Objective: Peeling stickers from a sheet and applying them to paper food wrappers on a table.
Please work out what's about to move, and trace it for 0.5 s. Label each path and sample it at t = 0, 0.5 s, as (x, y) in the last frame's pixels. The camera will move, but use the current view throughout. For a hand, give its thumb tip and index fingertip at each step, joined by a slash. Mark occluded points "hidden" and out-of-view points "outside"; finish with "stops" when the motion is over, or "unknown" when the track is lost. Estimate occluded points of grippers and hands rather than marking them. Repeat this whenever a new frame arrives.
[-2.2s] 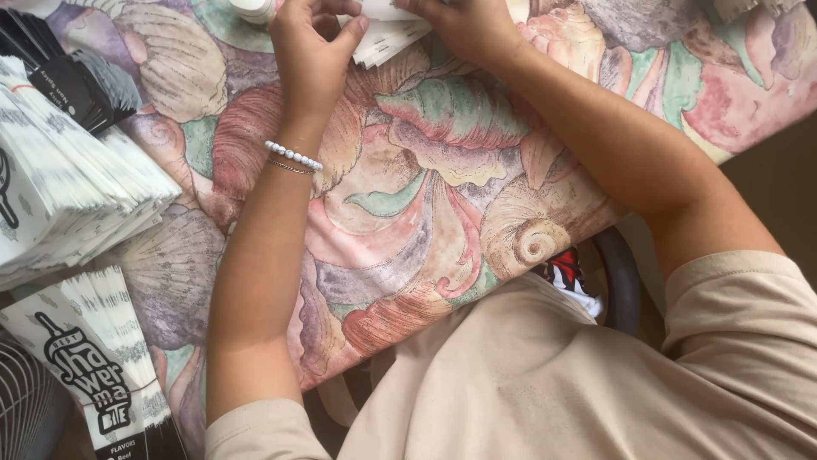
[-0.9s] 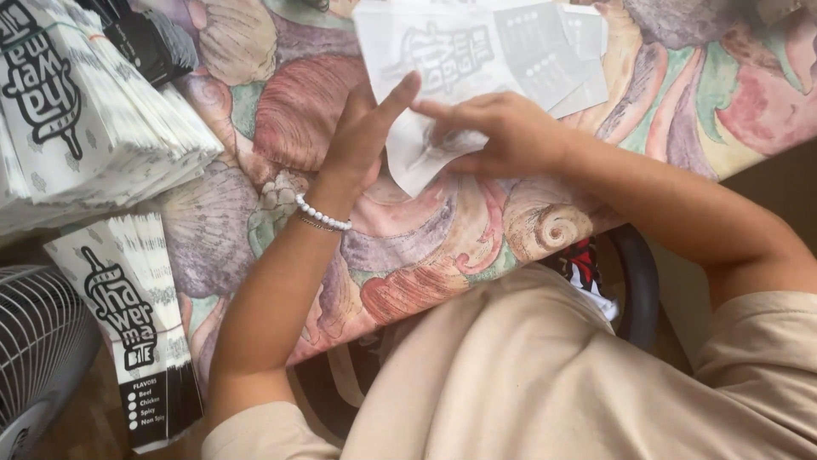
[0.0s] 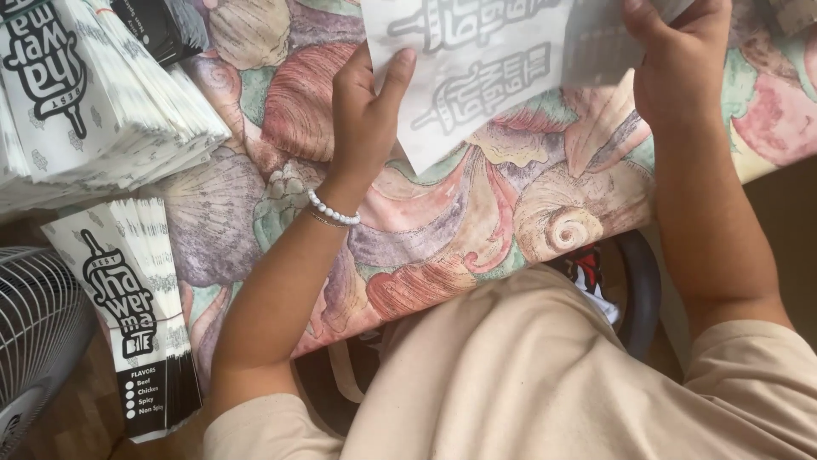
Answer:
left hand: (410, 55)/(415, 38) (428, 67)/(422, 52)

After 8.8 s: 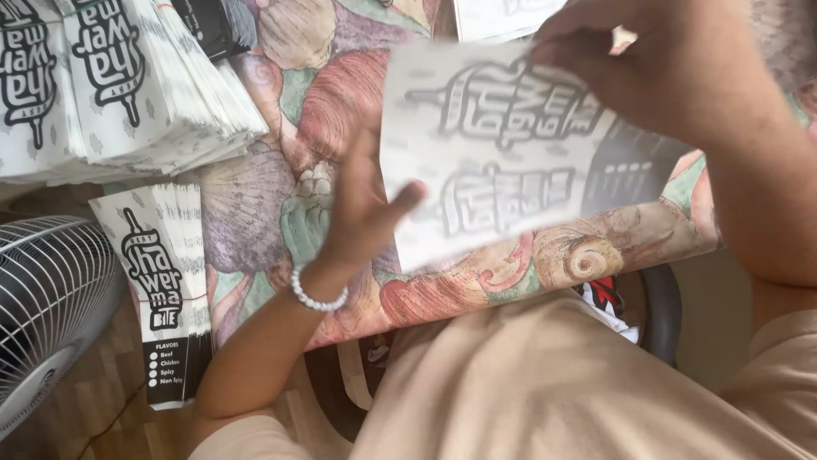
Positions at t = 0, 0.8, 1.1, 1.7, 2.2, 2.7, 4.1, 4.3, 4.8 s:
printed white paper shawarma wrappers (thin bunch): (517, 151) (502, 189) (499, 194) (504, 195) (503, 191) (515, 194) (516, 188) (517, 189) (510, 188)
left hand: (421, 174)/(403, 118) (425, 116)/(427, 114) (408, 114)/(412, 124) (425, 119)/(421, 125) (371, 122)/(370, 131) (413, 148)/(436, 118) (431, 160)/(471, 120) (433, 161)/(469, 120) (426, 141)/(452, 119)
right hand: (529, 65)/(527, 71) (515, 108)/(480, 110) (516, 113)/(481, 116) (498, 125)/(456, 119) (498, 123)/(449, 116) (542, 108)/(505, 109) (657, 118)/(639, 124) (695, 98)/(691, 118) (576, 136)/(564, 128)

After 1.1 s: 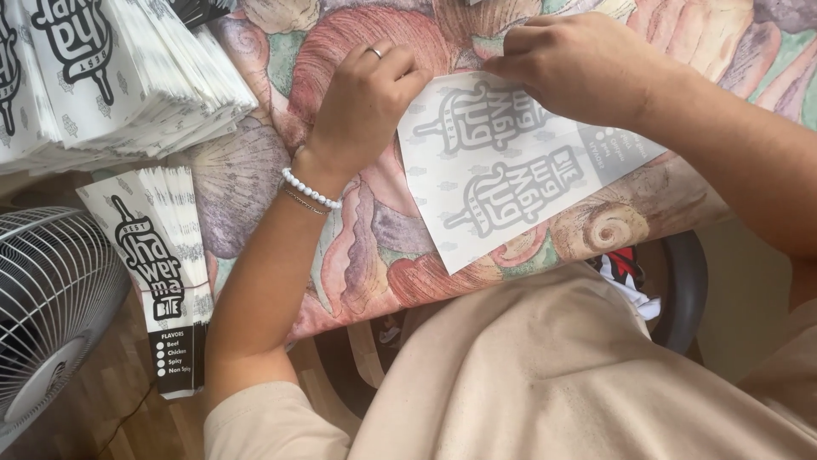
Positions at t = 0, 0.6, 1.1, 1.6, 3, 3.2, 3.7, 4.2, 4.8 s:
printed white paper shawarma wrappers (thin bunch): (513, 158) (518, 160) (518, 155) (531, 158) (531, 152) (533, 153) (524, 152) stops
left hand: (410, 73)/(415, 85) (430, 78)/(425, 86) (370, 84)/(370, 95) (417, 113)/(442, 76) (438, 125)/(480, 76) (440, 126)/(478, 77) (431, 104)/(459, 76) (433, 112)/(471, 72) (431, 114)/(477, 72)
right hand: (531, 66)/(491, 72) (511, 81)/(464, 77) (510, 78)/(455, 74) (560, 59)/(518, 63) (690, 63)/(668, 72) (737, 37)/(730, 61) (598, 89)/(585, 81) (505, 95)/(513, 92) (517, 97)/(514, 84)

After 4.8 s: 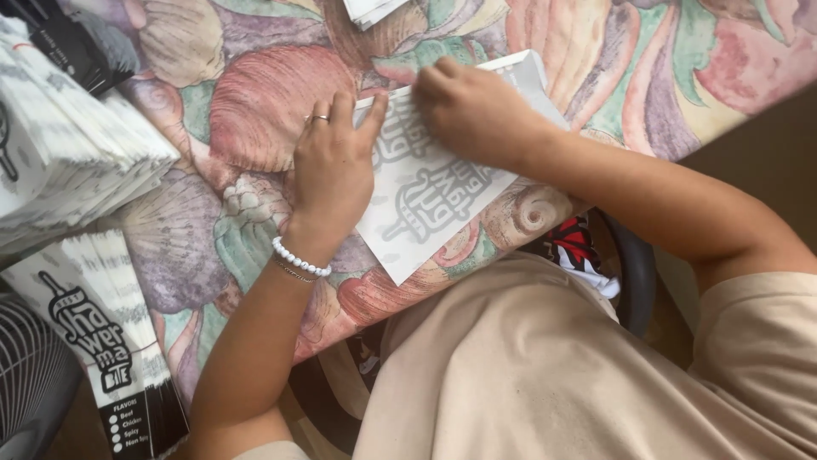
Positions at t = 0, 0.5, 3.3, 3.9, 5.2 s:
printed white paper shawarma wrappers (thin bunch): (444, 160) (443, 161) (412, 114) (443, 114) (434, 107)
left hand: (349, 139)/(382, 94) (414, 129)/(397, 92) (324, 116)/(324, 107) (352, 170)/(355, 159) (328, 126)/(329, 118)
right hand: (425, 111)/(421, 99) (523, 72)/(520, 83) (407, 147)/(406, 128) (419, 204)/(409, 181) unknown

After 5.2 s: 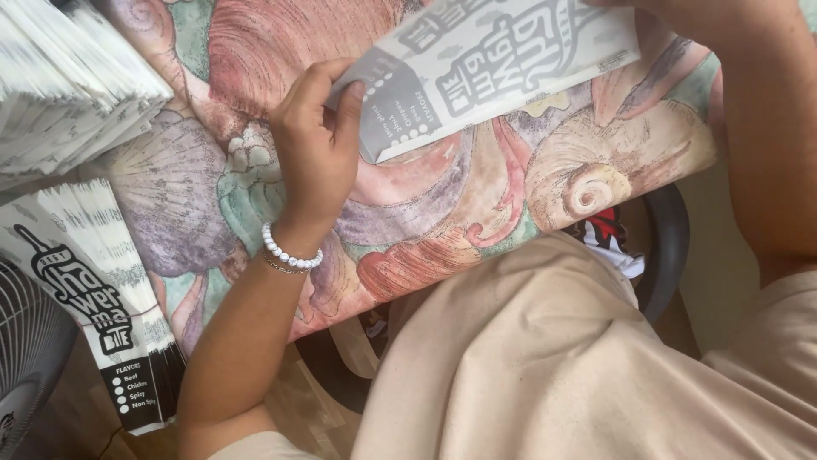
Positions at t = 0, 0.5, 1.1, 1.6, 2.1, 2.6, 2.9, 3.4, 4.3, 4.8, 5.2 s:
left hand: (358, 79)/(358, 68) (340, 73)/(338, 54) (375, 121)/(382, 117) (403, 152)/(405, 149) (401, 150)/(398, 158) (387, 150)/(393, 162) (366, 160)/(394, 151) (369, 157)/(392, 150) (383, 161)/(395, 154) (392, 162)/(418, 150) (369, 170)/(423, 144)

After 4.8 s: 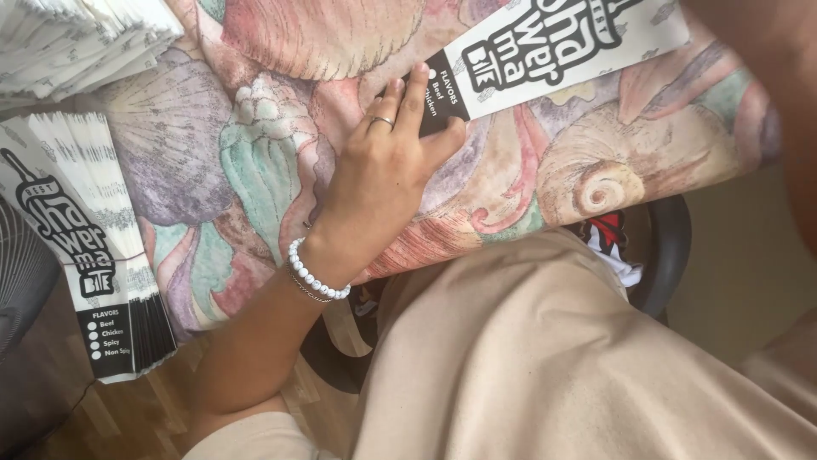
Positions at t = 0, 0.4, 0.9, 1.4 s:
left hand: (419, 137)/(447, 128) (393, 143)/(453, 123) (395, 143)/(455, 106) (398, 140)/(479, 100)
right hand: (580, 17)/(595, 36) (590, 85)/(581, 80) (499, 72)/(459, 45) outside

